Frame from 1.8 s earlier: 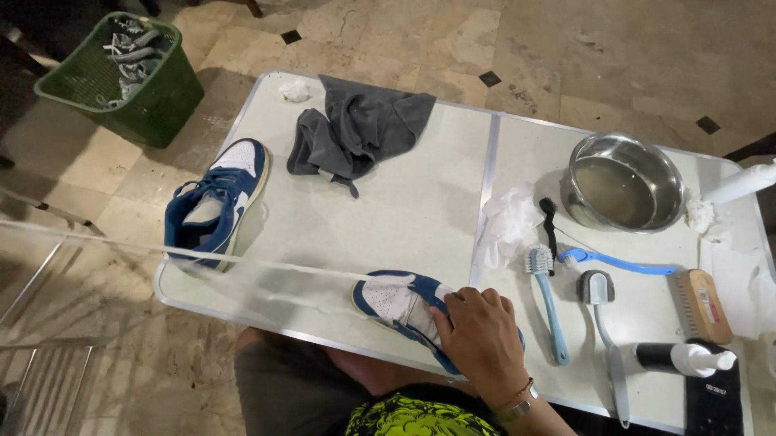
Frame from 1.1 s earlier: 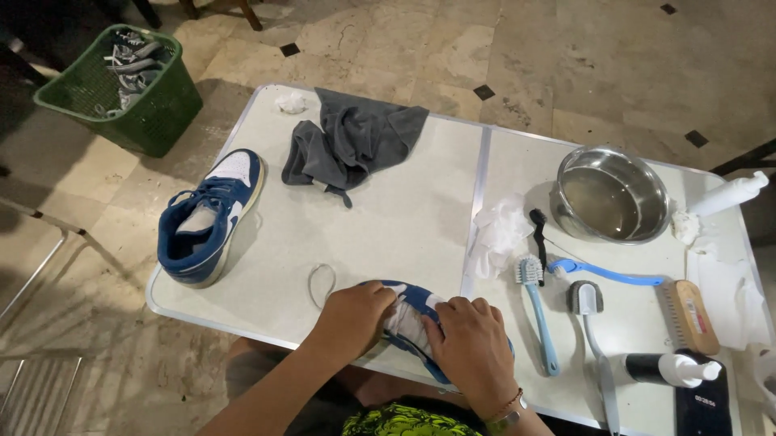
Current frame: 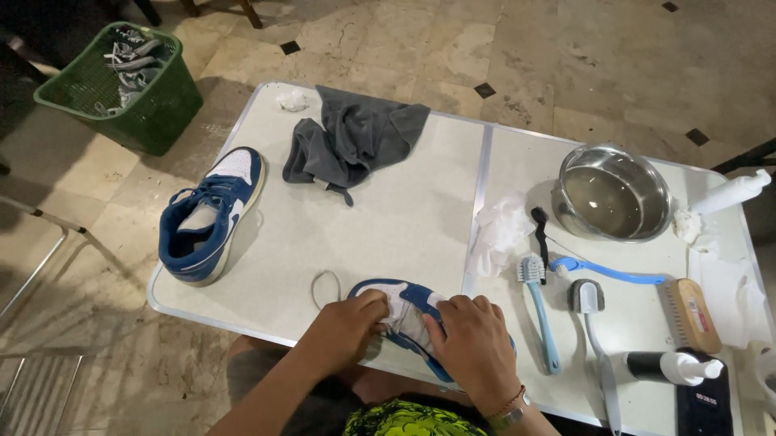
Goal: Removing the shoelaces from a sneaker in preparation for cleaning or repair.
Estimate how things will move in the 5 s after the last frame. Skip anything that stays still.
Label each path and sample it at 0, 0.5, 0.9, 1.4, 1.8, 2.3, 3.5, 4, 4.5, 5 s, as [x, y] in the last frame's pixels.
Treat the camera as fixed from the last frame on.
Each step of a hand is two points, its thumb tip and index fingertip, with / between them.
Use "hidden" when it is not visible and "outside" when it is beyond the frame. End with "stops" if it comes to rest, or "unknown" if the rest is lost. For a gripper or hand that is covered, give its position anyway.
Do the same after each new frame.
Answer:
white shoelace: [325, 286] [327, 289] [332, 295] [339, 304] [329, 328] [147, 324] [394, 393] [411, 408] [402, 318] [420, 263]
left hand: [379, 325]/[383, 316] [376, 321]/[378, 316] [393, 333]/[395, 319] [387, 340]/[391, 333] [316, 316]/[320, 324] [150, 318]/[144, 316] [416, 391]/[410, 403] [434, 414]/[426, 421] [311, 282]/[313, 266] [477, 123]/[471, 144]
right hand: [426, 319]/[436, 309] [426, 317]/[436, 307] [426, 318]/[438, 312] [427, 317]/[439, 309] [426, 318]/[440, 311] [427, 318]/[440, 309] [436, 366]/[432, 342] [432, 412]/[424, 400] [713, 366]/[729, 403] [579, 360]/[580, 356]

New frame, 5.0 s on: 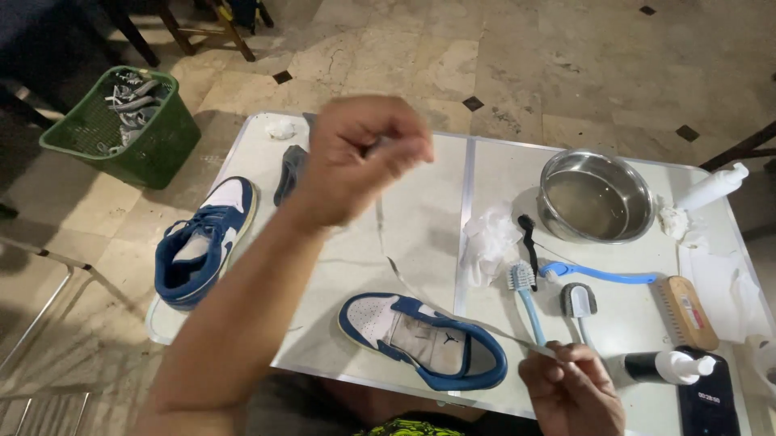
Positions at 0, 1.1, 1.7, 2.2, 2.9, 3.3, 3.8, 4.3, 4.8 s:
white shoelace: [398, 276] [415, 272] [420, 272] stops
left hand: [424, 144]/[424, 162] [442, 329]/[443, 336] [442, 331]/[440, 339] [444, 335]/[443, 341] [442, 337]/[444, 341] [442, 338]/[444, 342] [442, 338]/[445, 341] [441, 338]/[439, 346] [441, 338]/[440, 345]
right hand: [567, 363]/[566, 359] [450, 335]/[447, 336] [454, 332]/[445, 329] stops

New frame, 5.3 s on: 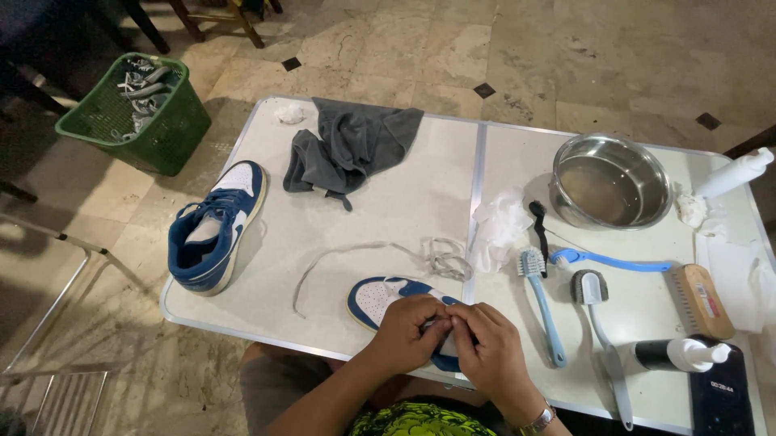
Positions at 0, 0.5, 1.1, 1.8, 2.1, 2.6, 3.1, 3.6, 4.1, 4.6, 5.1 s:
white shoelace: [430, 258] [433, 258] [432, 258] [431, 258] [431, 258] [431, 259] [432, 259] [411, 282] [396, 251] [476, 263] [447, 246]
left hand: [448, 321]/[446, 327] [447, 320]/[450, 325] [446, 320]/[446, 327] [447, 320]/[448, 326] [448, 320]/[450, 326] [448, 320]/[451, 323] [440, 329]/[444, 334] [384, 318]/[374, 328] [254, 194]/[263, 199] [470, 256]/[458, 278] [328, 246]/[334, 257]
right hand: [456, 318]/[447, 310] [456, 319]/[446, 310] [457, 320]/[447, 310] [456, 320]/[446, 310] [456, 319]/[446, 310] [456, 318]/[449, 309] [457, 328]/[450, 319] [492, 372]/[491, 364] [566, 309]/[565, 300] [469, 274]/[461, 280] [582, 250]/[566, 259]

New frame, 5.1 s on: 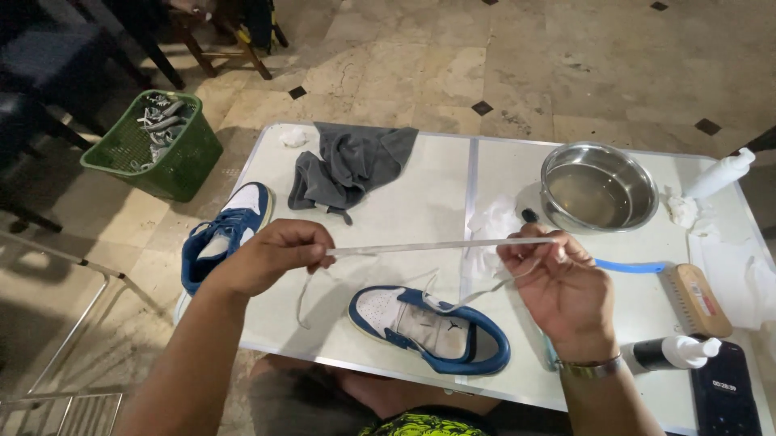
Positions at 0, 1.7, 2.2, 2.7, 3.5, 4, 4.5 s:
white shoelace: [430, 246] hidden hidden [527, 68] [477, 168] [501, 198] [504, 212]
left hand: [323, 251]/[329, 261] [457, 275]/[458, 220] [494, 292]/[512, 262] [541, 273]/[553, 201] [284, 217]/[287, 241] [325, 239]/[327, 253] [314, 251]/[315, 250]

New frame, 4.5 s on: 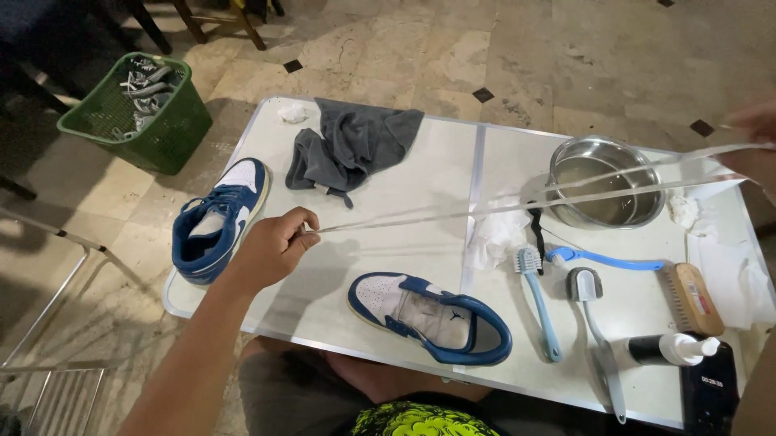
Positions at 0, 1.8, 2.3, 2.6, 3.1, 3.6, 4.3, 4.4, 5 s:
white shoelace: [515, 205] [515, 282] [522, 318] [522, 323] [483, 306] [505, 311] [501, 300] [486, 308] [442, 343]
left hand: [314, 236]/[315, 235] [279, 251]/[298, 240] [296, 288]/[313, 287] [304, 275]/[320, 282] [465, 301]/[504, 266] [474, 292]/[519, 293] [494, 357]/[484, 235] [499, 386]/[494, 251] [485, 375]/[500, 295]

